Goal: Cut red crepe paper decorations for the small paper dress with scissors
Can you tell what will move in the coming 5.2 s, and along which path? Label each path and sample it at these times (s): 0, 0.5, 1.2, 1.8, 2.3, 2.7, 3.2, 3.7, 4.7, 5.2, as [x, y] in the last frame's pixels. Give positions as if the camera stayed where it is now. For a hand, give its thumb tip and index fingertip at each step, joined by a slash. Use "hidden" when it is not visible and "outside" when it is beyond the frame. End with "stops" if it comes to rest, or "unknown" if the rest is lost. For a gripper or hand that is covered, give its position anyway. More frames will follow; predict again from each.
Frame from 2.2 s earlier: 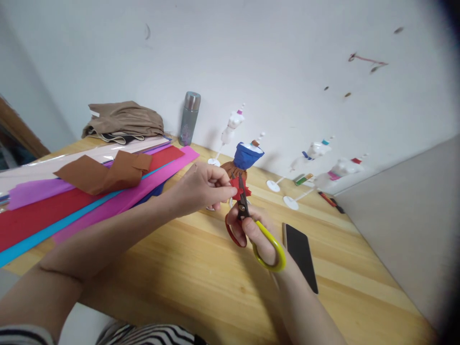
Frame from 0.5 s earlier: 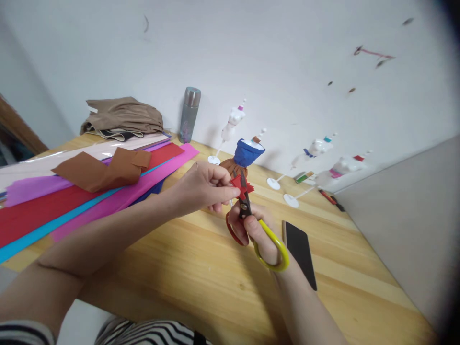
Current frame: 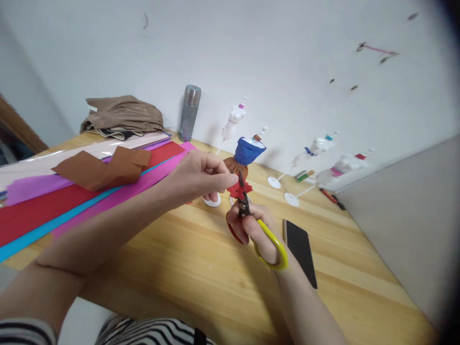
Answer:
left hand: [237, 185]/[227, 190] [233, 188]/[224, 195] [234, 188]/[226, 196] [235, 189]/[226, 197] [234, 188]/[226, 196] [231, 187]/[224, 194] [235, 190]/[226, 197] stops

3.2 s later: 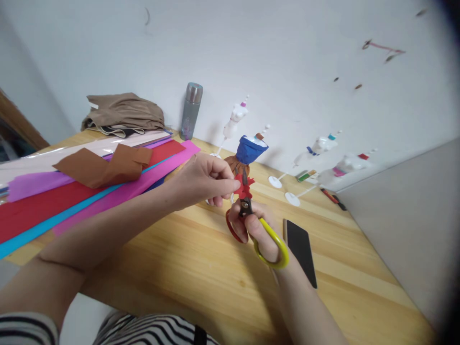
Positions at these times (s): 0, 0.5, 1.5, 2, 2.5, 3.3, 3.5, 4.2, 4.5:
left hand: [236, 188]/[228, 195] [237, 191]/[229, 198] [237, 192]/[228, 197] [239, 192]/[229, 198] [237, 192]/[228, 197] [240, 191]/[230, 197] [238, 188]/[229, 197] [239, 189]/[228, 192] [233, 185]/[228, 183]
right hand: [246, 218]/[236, 228] [246, 216]/[236, 229] [245, 217]/[237, 229] [245, 217]/[238, 230] [245, 217]/[239, 230] [243, 213]/[238, 225] [242, 211]/[239, 222] stops

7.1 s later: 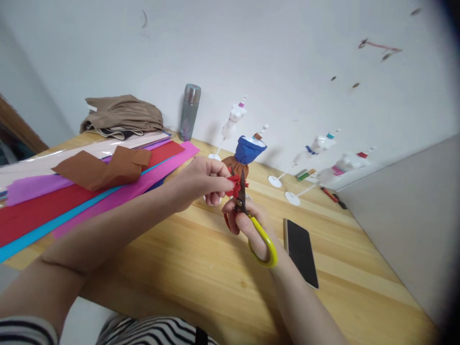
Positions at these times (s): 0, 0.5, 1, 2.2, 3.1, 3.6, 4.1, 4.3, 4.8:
right hand: [234, 214]/[227, 217] [229, 217]/[223, 214] [236, 212]/[224, 216] [240, 212]/[227, 217] [240, 213]/[230, 221] [242, 213]/[234, 225] [240, 215]/[233, 226] [239, 214]/[234, 227] [238, 208]/[234, 220]

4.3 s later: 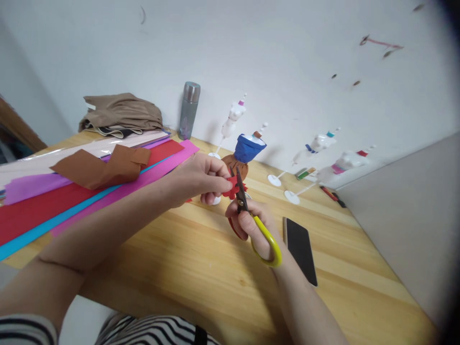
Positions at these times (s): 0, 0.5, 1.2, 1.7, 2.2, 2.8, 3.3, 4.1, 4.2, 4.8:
small red crepe paper piece: [234, 187] [239, 179] [238, 180] [233, 182] stops
left hand: [231, 190]/[225, 189] [240, 187]/[231, 194] [239, 181]/[231, 186] [234, 184]/[228, 188] [232, 185]/[225, 191] [230, 185]/[225, 189] [232, 183]/[227, 186] [236, 184]/[229, 190] [235, 182]/[228, 190] [230, 183]/[225, 188]
right hand: [238, 212]/[233, 226] [238, 206]/[233, 218] [233, 205]/[231, 215] [236, 210]/[229, 217] [235, 210]/[230, 221] [235, 209]/[232, 223] stops

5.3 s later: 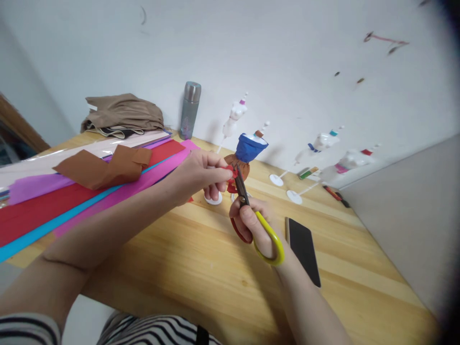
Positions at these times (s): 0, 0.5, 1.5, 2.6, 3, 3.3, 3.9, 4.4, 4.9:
scissors with yellow and red handles: [244, 201] [243, 204] [244, 204] [293, 196] [279, 196] [282, 200] [246, 203] stops
small red crepe paper piece: [232, 177] [232, 178] [235, 181] [234, 183] [239, 191] [234, 183] [228, 164] [231, 172] [232, 174]
left hand: [231, 176]/[225, 183] [231, 177]/[223, 185] [233, 180]/[224, 188] [235, 186]/[223, 189] [240, 195]/[228, 195] [234, 182]/[226, 189] [226, 164]/[220, 170] [234, 171]/[227, 177] [234, 174]/[229, 181]
right hand: [240, 206]/[238, 224] [242, 210]/[230, 221] [236, 209]/[230, 218] [254, 197]/[261, 192] [242, 203]/[253, 192] [271, 206]/[253, 204] [244, 206]/[231, 225] [243, 203]/[231, 220] [241, 204]/[226, 214]

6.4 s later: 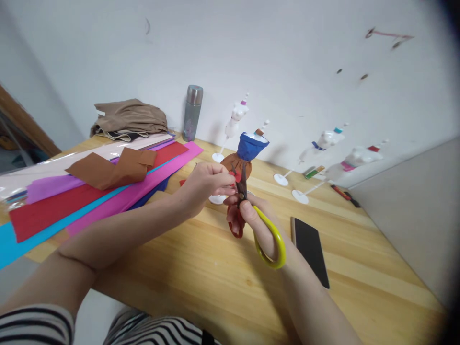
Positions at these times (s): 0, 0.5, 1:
scissors with yellow and red handles: [242, 198] [244, 197] [259, 197]
left hand: [240, 181]/[226, 185] [240, 180]/[227, 185] [237, 173]/[227, 180]
right hand: [237, 199]/[225, 208] [245, 196]/[231, 210] [263, 197]/[242, 208]

